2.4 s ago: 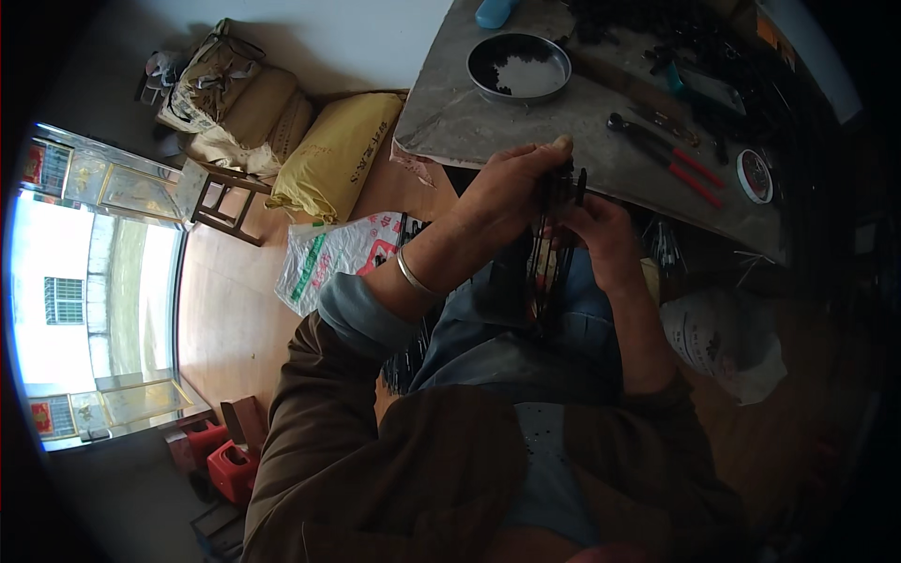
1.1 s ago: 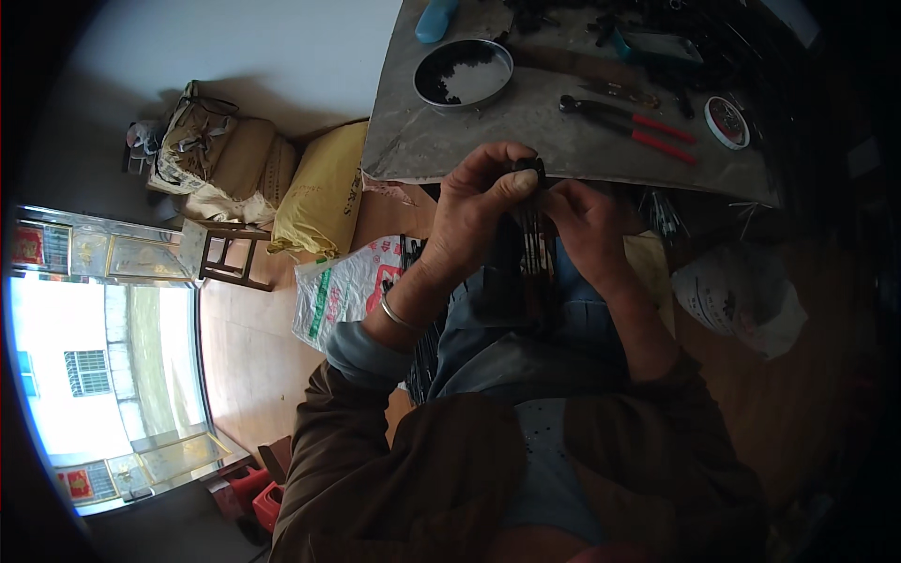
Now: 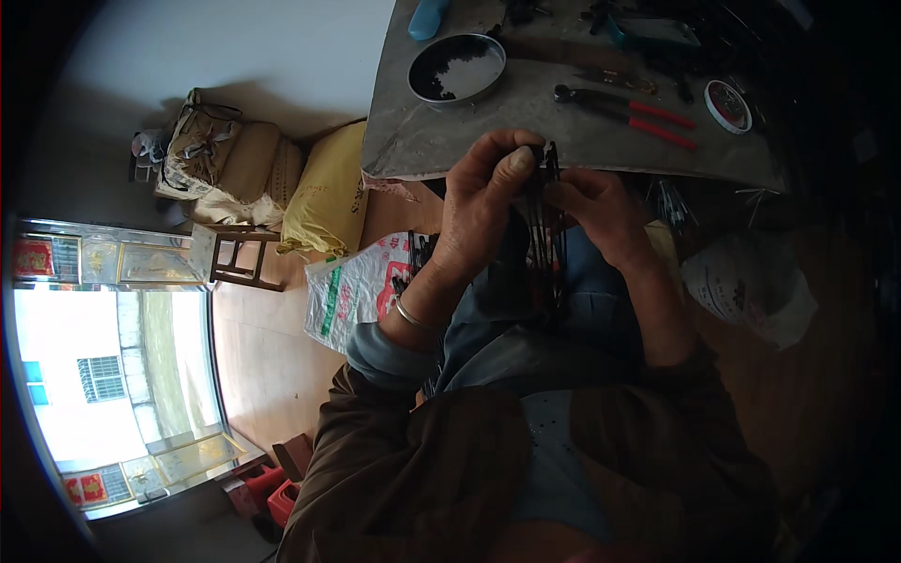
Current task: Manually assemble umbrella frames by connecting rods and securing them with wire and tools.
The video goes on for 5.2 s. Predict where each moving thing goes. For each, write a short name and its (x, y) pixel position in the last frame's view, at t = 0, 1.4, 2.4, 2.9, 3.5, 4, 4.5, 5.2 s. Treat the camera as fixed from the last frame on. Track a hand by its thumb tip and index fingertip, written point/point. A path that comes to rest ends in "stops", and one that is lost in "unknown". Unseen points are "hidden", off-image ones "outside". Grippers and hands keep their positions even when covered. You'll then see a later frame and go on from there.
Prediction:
black umbrella rib frame: (545, 218) (539, 232) (538, 230) (543, 236) (547, 249) (547, 250) (527, 245) (514, 248)
left hand: (524, 153)/(535, 144) (528, 159)/(559, 166) (515, 146)/(552, 150) (524, 156)/(557, 150) (540, 170)/(534, 136) (523, 173)/(534, 163) (522, 184)/(536, 180) (503, 195)/(532, 206)
right hand: (546, 186)/(543, 202) (538, 211)/(542, 214) (536, 206)/(542, 205) (537, 201)/(541, 207) (532, 200)/(538, 206) (536, 210)/(550, 217) (536, 226)/(540, 242) (531, 233)/(538, 245)

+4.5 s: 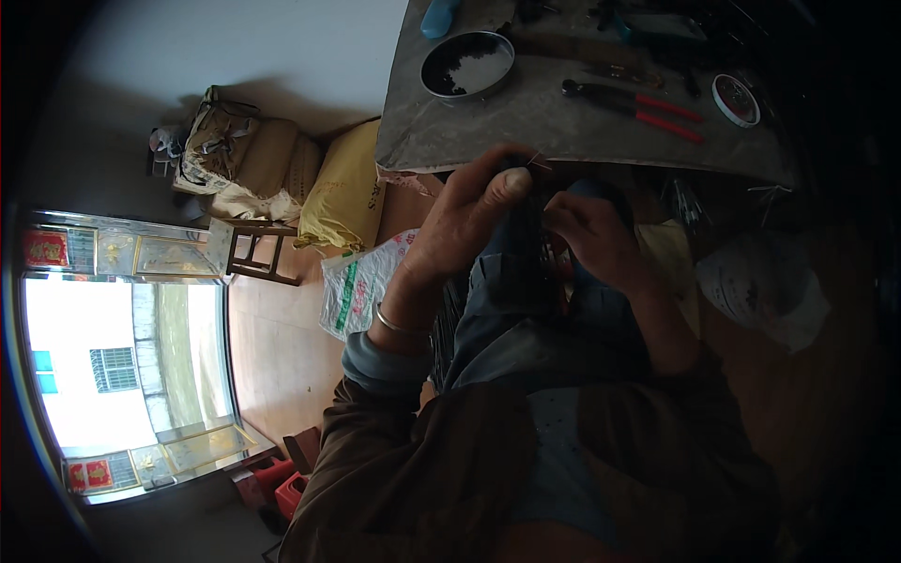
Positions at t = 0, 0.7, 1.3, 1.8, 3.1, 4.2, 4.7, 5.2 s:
black umbrella rib frame: (532, 232) (520, 235) (516, 218) (507, 225) (514, 234) (514, 273) stops
red-handled pincers: (629, 104) (629, 104) (629, 104) (613, 96) (574, 247) (590, 274) (577, 282) (578, 271)
left hand: (523, 170)/(540, 168) (505, 181)/(536, 194) (461, 149)/(529, 185) (453, 160)/(519, 199) (471, 150)/(536, 185) (487, 175)/(547, 220) (484, 182)/(548, 225) (483, 172)/(548, 229)
right hand: (542, 215)/(547, 232) (538, 223)/(545, 235) (522, 178)/(545, 168) (626, 110)/(641, 105) (594, 271)/(595, 267) (616, 313)/(615, 302) (595, 296)/(587, 328) (588, 290)/(586, 310)

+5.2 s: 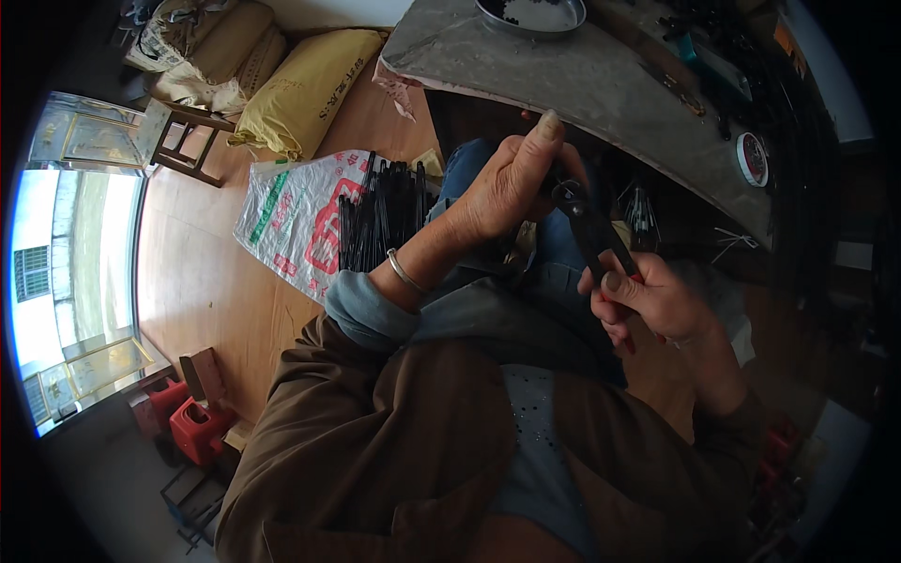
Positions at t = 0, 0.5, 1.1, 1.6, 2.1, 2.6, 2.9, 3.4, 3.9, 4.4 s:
black umbrella rib frame: (527, 229) (504, 190) (532, 188) (532, 193) (510, 179) (495, 187) (456, 195) (452, 198) (457, 196) (460, 197)
red-handled pincers: (604, 253) (622, 212) (745, 124) (780, 135) (597, 101) (525, 98) (498, 95) (455, 110) (464, 107) (471, 119)
left hand: (545, 111)/(573, 196) (489, 88)/(547, 153) (514, 97)/(560, 164) (514, 101)/(570, 156) (508, 122)/(538, 103) (472, 139)/(498, 102) (425, 128)/(476, 106) (416, 125)/(472, 107) (425, 124)/(480, 110) (429, 121)/(485, 112)
right hand: (603, 274)/(585, 293) (623, 232)/(615, 228) (747, 139)/(751, 142) (762, 131)/(759, 141) (568, 104)/(556, 119) (510, 100)/(505, 106) (489, 104)/(486, 117) (459, 123)/(459, 142) (470, 119)/(465, 140) (466, 129)/(468, 137)

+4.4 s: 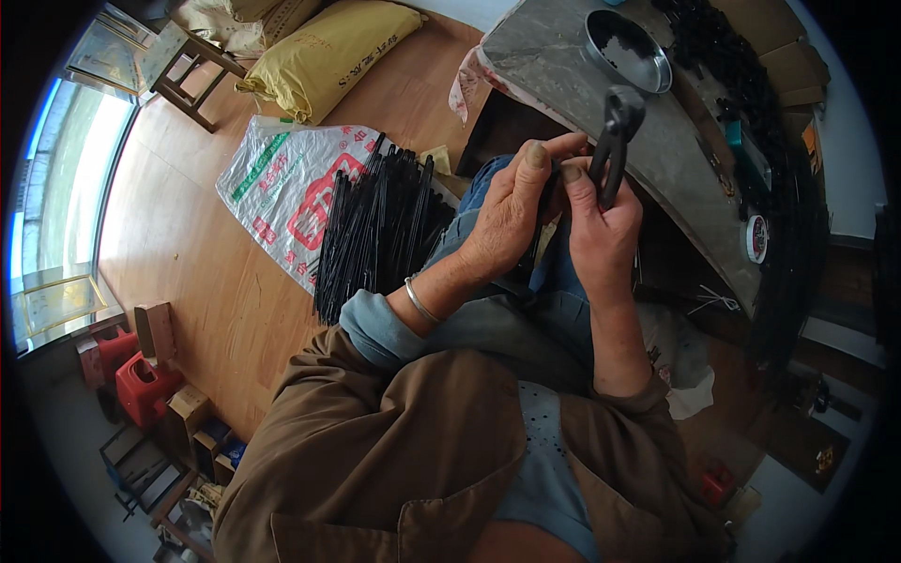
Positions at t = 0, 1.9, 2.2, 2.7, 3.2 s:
black umbrella rib frame: (539, 225) (566, 237) (573, 248) (584, 252) (345, 91)
red-handled pincers: (607, 169) (650, 268) (659, 273) (653, 266) (698, 161)
left hand: (540, 144)/(579, 149) (585, 137)/(598, 199) (604, 142)/(609, 204) (614, 147)/(622, 207) unknown
right hand: (569, 164)/(561, 169) (637, 279)/(624, 267) (649, 287)/(636, 277) (639, 276)/(634, 267) (686, 168)/(707, 158)

